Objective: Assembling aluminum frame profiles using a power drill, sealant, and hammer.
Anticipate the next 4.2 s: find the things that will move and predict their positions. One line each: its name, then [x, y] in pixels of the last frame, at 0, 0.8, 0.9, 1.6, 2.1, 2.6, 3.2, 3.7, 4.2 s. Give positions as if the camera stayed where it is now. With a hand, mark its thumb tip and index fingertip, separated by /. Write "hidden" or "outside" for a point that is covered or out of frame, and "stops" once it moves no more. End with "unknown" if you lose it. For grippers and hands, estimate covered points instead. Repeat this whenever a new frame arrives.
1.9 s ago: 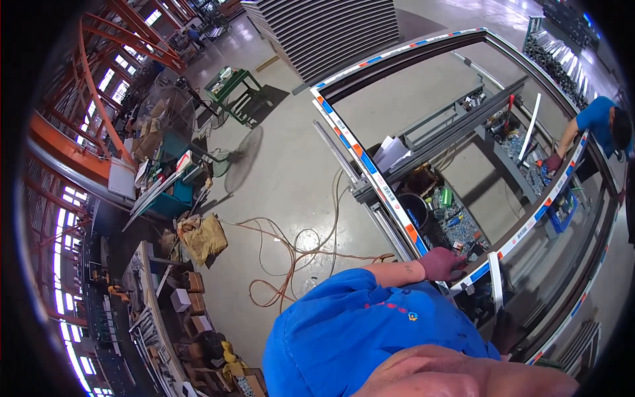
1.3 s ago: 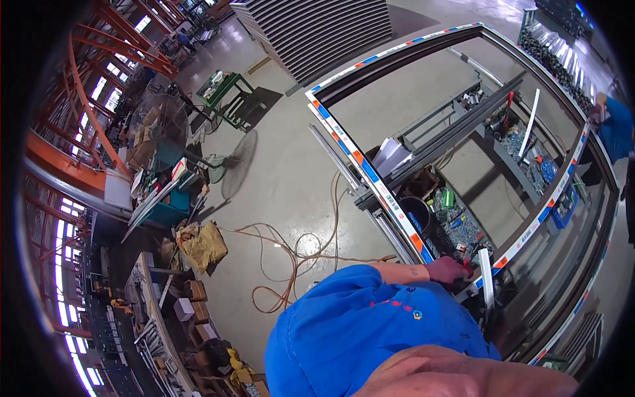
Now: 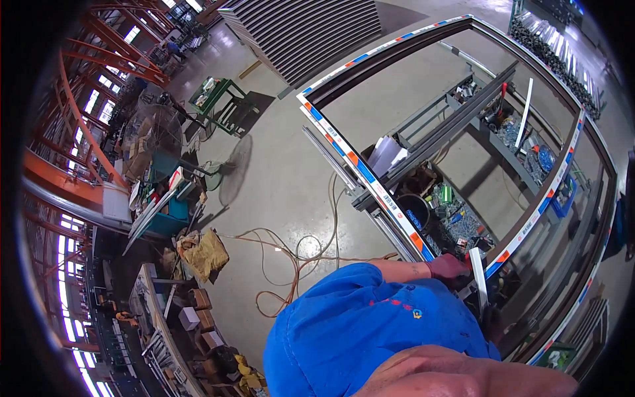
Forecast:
long white aluminum strip: [478, 274] [476, 276] [475, 276] [475, 276] [476, 276] [479, 274] [466, 237] [464, 201] [455, 219]
left hand: [459, 283]/[463, 275] [459, 282]/[466, 273] [458, 281]/[467, 272] [460, 283]/[467, 272] [461, 283]/[469, 273] [462, 284]/[462, 276] [466, 249]/[481, 240] [440, 205]/[438, 198] [427, 223]/[424, 212]
right hand: [489, 309]/[487, 313] [489, 310]/[487, 312] [488, 310]/[486, 312] [488, 309]/[486, 313] [487, 310]/[485, 312] [488, 309]/[487, 310] [497, 281]/[509, 268] [479, 305]/[482, 305] [475, 307]/[479, 304]

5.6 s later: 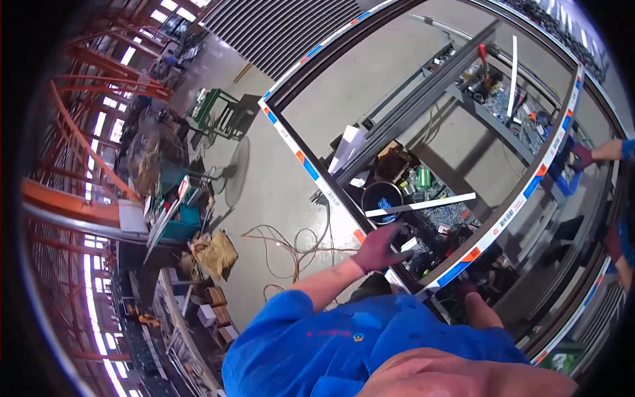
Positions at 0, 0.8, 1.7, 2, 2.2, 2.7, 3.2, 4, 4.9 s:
mallet with yellow head: hidden hidden [483, 283] [486, 280] [499, 282] [528, 249] [543, 206] [569, 164] [571, 165]
small silver metal block: [409, 244] [410, 245] [412, 241] [411, 244] [415, 247] [460, 226] [507, 192] [547, 167] [552, 149]
left hand: [409, 254]/[406, 232] [407, 252]/[402, 233] [410, 250]/[406, 227] [411, 252]/[404, 230] [411, 255]/[406, 230] [455, 227]/[461, 206] [505, 181]/[509, 180] [546, 159]/[547, 155] [539, 145]/[538, 139]
right hand: [451, 284]/[458, 282] [444, 289]/[444, 278] [481, 304]/[482, 302] [483, 307]/[482, 304] [490, 313]/[491, 308] [517, 288]/[514, 284] [538, 230]/[530, 225] [553, 177]/[549, 172] [559, 155]/[551, 159]

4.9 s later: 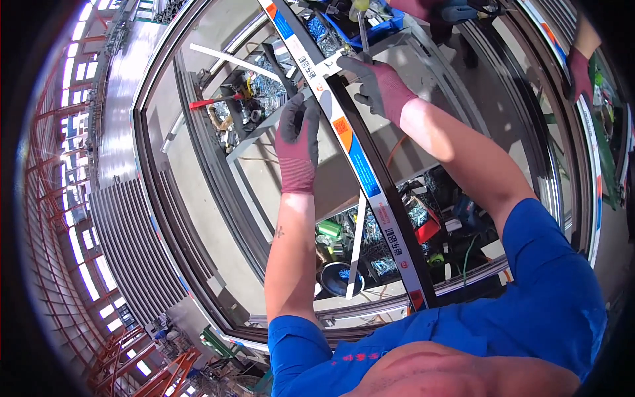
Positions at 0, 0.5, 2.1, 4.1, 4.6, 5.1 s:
mallet with yellow head: [363, 32] [363, 36] [367, 83] [430, 242] [438, 232] [438, 232]
blue corded power drill: [466, 210] [466, 210] [466, 210] [466, 210] [471, 193] [478, 210]
left hand: [310, 108]/[304, 98] [329, 94]/[304, 73] [338, 75]/[325, 52] [383, 247]/[394, 244] [364, 225]/[356, 213] [418, 162]/[403, 131]
right hand: [338, 63]/[345, 66] [338, 62]/[341, 70] [384, 117]/[384, 123] [447, 244]/[450, 238] [460, 199]/[473, 201] [474, 219]/[475, 206]

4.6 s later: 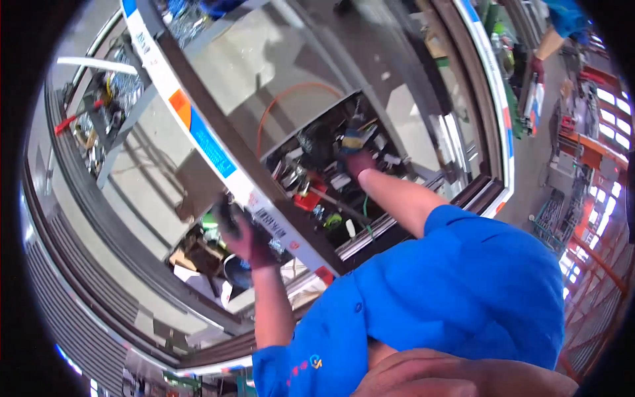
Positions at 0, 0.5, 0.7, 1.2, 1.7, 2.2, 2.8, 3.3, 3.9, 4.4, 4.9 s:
blue corded power drill: [351, 145] [365, 164] [382, 164] [367, 8] outside outside [262, 5] [266, 5] [261, 7] [256, 5] [245, 8]
left hand: [238, 214]/[226, 202] [272, 125]/[244, 91] [235, 117]/[187, 103] [191, 108]/[188, 124] [191, 128]/[188, 139] [190, 129]/[188, 143] [181, 137]/[182, 141] [182, 141]/[181, 138] [184, 139]/[181, 139] [190, 129]/[189, 133] [192, 124]/[185, 134]
right hand: [340, 154]/[355, 153] [360, 172]/[358, 158] [375, 183]/[379, 141] [435, 18]/[381, 12] outside outside/[262, 3] outside/[255, 13] outside/[257, 4] outside/[262, 6] outside outside

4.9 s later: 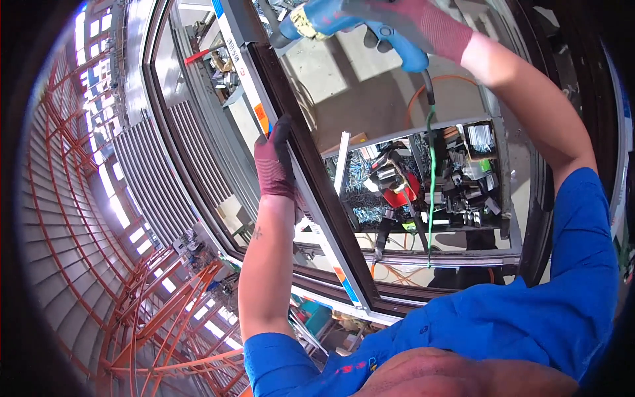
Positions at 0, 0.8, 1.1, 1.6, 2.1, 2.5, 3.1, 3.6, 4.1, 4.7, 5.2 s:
blue corded power drill: [335, 14] [338, 11] [351, 6] [345, 8] [337, 8] [378, 3] [344, 4] [337, 6] [335, 11] [327, 6] outside
right hand: outside [358, 1]/outside [371, 1]/outside [386, 29]/outside outside outside outside outside outside outside outside

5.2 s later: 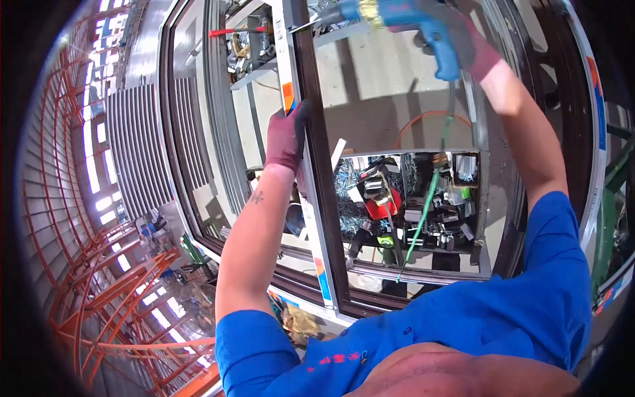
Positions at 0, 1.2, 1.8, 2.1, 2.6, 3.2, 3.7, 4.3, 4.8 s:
blue corded power drill: [402, 12] [438, 237] hidden hidden hidden hidden hidden hidden hidden
left hand: [308, 104]/[303, 114] [294, 164]/[298, 154] [324, 203]/[326, 203] [327, 207]/[327, 209] [319, 207]/[320, 207] [287, 245]/[290, 231] [295, 274]/[297, 265] [294, 270]/[300, 263] [299, 274]/[303, 259]
right hand: [426, 3]/[386, 2] [439, 220]/[446, 198] [333, 231]/[354, 214] [324, 234]/[346, 219] [319, 233]/[340, 216] [289, 253]/[288, 239] [284, 278]/[288, 273] [295, 268]/[294, 261] [304, 275]/[301, 268]

